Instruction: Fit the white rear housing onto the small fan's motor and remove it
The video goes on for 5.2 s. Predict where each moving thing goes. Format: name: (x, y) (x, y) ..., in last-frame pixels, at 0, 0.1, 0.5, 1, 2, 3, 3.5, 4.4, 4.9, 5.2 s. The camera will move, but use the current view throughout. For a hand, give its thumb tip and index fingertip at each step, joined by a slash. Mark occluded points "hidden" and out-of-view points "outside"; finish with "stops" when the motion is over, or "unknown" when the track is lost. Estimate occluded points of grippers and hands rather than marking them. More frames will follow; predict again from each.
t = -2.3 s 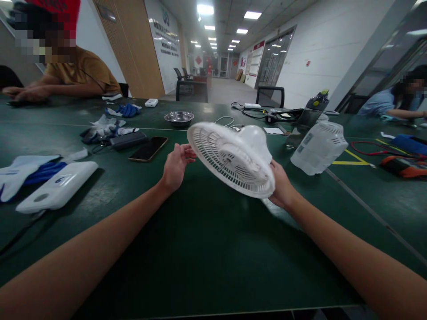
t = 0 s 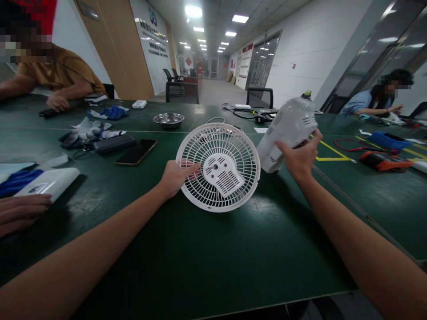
white fan grille with motor: (218, 168) (218, 168) (218, 168) (218, 167) (220, 168) (217, 160) (223, 161) (215, 177) (215, 180) (211, 189)
white vented rear housing: (268, 162) (268, 162) (272, 157) (277, 158) hidden hidden hidden hidden hidden hidden
white vented rear housing: (298, 118) (287, 125) (293, 124) (303, 124) (275, 129) (247, 154) (247, 154) (249, 152) (241, 144) (224, 162)
stack of white housings: (287, 133) (280, 137) (284, 137) (292, 139) (297, 144) stops
left hand: (201, 165)/(198, 166) (202, 164)/(198, 166) (201, 165)/(198, 166) (201, 165)/(198, 166) (201, 164)/(198, 166) (196, 156)/(195, 158) (199, 156)/(196, 155) (193, 158)/(197, 157) (193, 162)/(196, 163) (187, 161)/(189, 168)
right hand: (279, 143)/(309, 129) (272, 146)/(298, 133) (277, 146)/(303, 132) (292, 142)/(316, 131) (272, 150)/(292, 134) (241, 158)/(224, 161) unknown

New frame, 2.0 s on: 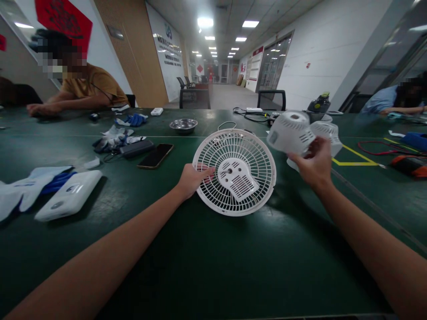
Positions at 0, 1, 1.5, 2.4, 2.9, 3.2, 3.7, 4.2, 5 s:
white fan grille with motor: (234, 172) (232, 165) (237, 166) (229, 181) (229, 184) (225, 193) (225, 199) (223, 204) (221, 207)
white vented rear housing: (291, 133) (262, 159) (262, 159) (263, 156) (256, 149) (239, 167) (239, 169) (235, 172) (234, 174)
left hand: (216, 168)/(213, 170) (211, 161)/(210, 162) (214, 161)/(211, 159) (208, 162)/(212, 161) (208, 166)/(210, 167) (202, 165)/(204, 172) (221, 181)/(226, 165) (225, 193)/(224, 176) (225, 197)/(227, 173)
right hand: (288, 154)/(309, 137) (257, 163)/(239, 165) unknown

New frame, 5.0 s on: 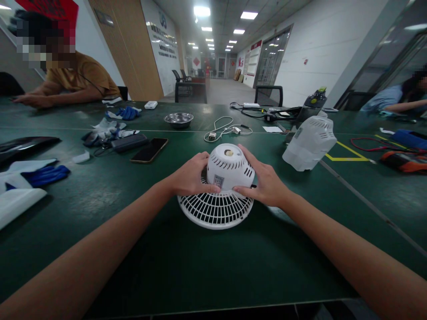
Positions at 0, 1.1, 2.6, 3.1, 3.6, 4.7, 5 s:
white fan grille with motor: (216, 200) (226, 189) (231, 162) (228, 162) (219, 161) stops
white vented rear housing: (230, 168) (226, 170) (247, 161) (274, 151) (270, 154) (301, 157) (302, 157)
white vented rear housing: (320, 134) (320, 134) (320, 134) (320, 134) (318, 134) (336, 125) (338, 124)
stack of white housings: (310, 143) (310, 143) (310, 143) (310, 143) (310, 143) (322, 137) (324, 138)
left hand: (220, 190)/(223, 167) (220, 194)/(223, 149) (211, 158)/(209, 159) (211, 160)/(209, 160) (206, 158)/(204, 159) stops
right hand: (234, 190)/(239, 143) (238, 192)/(235, 151) (253, 158)/(240, 162) (266, 161)/(275, 143) (299, 153)/(328, 140) (312, 144)/(340, 137) (322, 139)/(346, 132)

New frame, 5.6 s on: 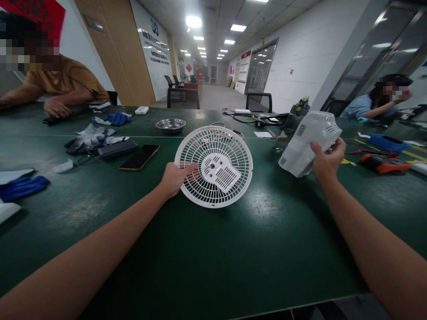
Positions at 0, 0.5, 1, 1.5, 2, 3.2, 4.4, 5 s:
white fan grille with motor: (213, 167) (214, 168) (215, 167) (215, 167) (218, 164) (213, 188) (212, 195) (213, 206)
white vented rear housing: (323, 131) (334, 119) (252, 155) (244, 157) (247, 157) (247, 158) (224, 169) (224, 175)
stack of white housings: (310, 144) (303, 152) stops
left hand: (198, 165)/(196, 165) (198, 165)/(197, 165) (197, 164)/(197, 165) (195, 162)/(195, 165) (188, 153)/(194, 163) (195, 165)/(203, 166) (200, 170)/(206, 153) (213, 196)/(215, 174)
right hand: (311, 146)/(332, 136) (311, 140)/(345, 129) (248, 164)/(260, 155) (249, 161)/(248, 154) (243, 167)/(234, 160) (249, 167)/(254, 149) (233, 186)/(235, 153) (228, 196)/(231, 153)

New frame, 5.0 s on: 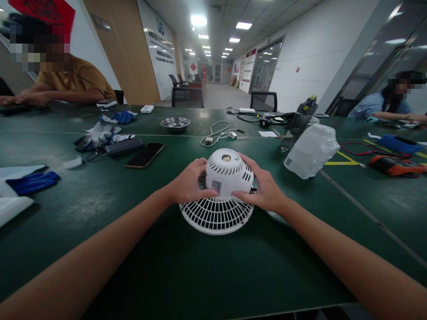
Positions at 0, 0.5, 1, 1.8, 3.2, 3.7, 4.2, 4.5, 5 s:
white fan grille with motor: (217, 204) (216, 205) (219, 201) (224, 199) (225, 175) (227, 165) (226, 171) (221, 168) (221, 168)
white vented rear housing: (229, 173) (227, 174) (229, 179) (227, 179) (245, 149) (246, 163) (268, 153) (271, 157) (274, 160)
left hand: (218, 195)/(220, 173) (216, 197)/(221, 170) (213, 188)/(218, 154) (221, 203)/(222, 156) (187, 152)/(198, 150) (208, 165)/(209, 162) (208, 167)/(207, 166) (206, 166)/(203, 164) (205, 166)/(204, 164)
right hand: (233, 196)/(236, 152) (231, 195)/(235, 153) (241, 200)/(238, 157) (239, 201)/(233, 159) (249, 168)/(261, 146) (250, 165)/(240, 169) (263, 164)/(274, 145) (265, 168)/(274, 150) (306, 151)/(333, 136)

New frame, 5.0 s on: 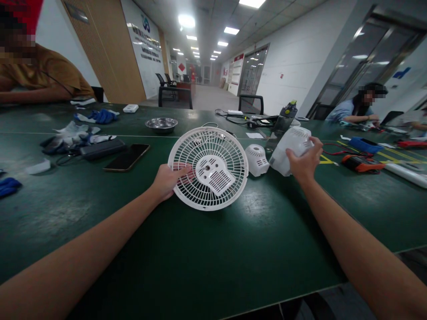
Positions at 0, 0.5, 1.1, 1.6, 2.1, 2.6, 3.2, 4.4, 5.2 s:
white fan grille with motor: (208, 169) (209, 169) (208, 169) (209, 169) (208, 169) (209, 169) (209, 169) (205, 187) (207, 187)
white vented rear housing: (256, 160) (256, 160) (256, 160) (281, 160) hidden hidden hidden hidden hidden
white vented rear housing: (300, 143) (293, 136) (284, 128) (308, 132) (314, 127) (247, 154) (243, 157) stops
stack of white housings: (291, 150) (284, 146) (275, 140) (297, 143) (291, 149) stops

